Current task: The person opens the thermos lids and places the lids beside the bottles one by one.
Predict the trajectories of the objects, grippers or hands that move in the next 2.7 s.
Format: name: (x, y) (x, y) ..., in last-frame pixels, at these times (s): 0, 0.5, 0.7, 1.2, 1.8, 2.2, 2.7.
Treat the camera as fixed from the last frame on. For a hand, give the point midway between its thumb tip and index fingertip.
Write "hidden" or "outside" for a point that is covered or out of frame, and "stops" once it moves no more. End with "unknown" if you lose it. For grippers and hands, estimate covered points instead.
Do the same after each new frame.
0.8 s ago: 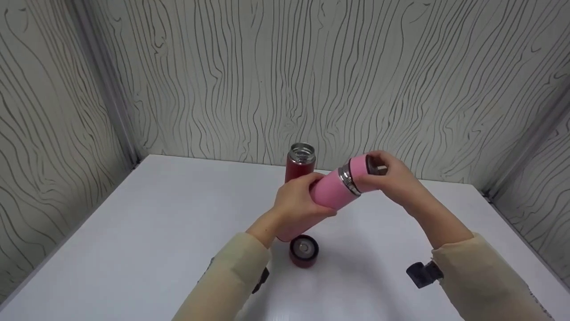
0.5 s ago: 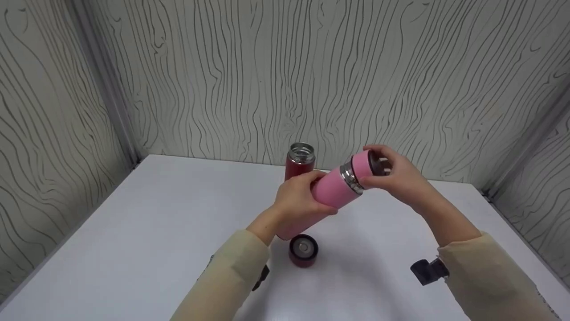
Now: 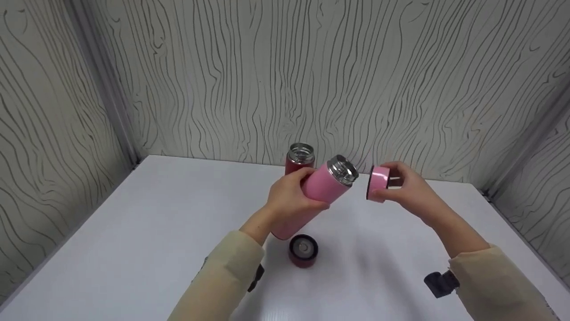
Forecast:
pink thermos bottle: (314, 199) (314, 198) (314, 198) (314, 199) (316, 198) (329, 195) (343, 186)
pink thermos lid: (379, 184) (369, 223) (362, 235) (354, 249) (353, 253) stops
left hand: (331, 196) (330, 194) (330, 194) (331, 196) (332, 195) (344, 191) (353, 182)
right hand: (381, 188) (371, 229) (365, 241) (360, 256) (361, 262) (377, 239) (395, 237)

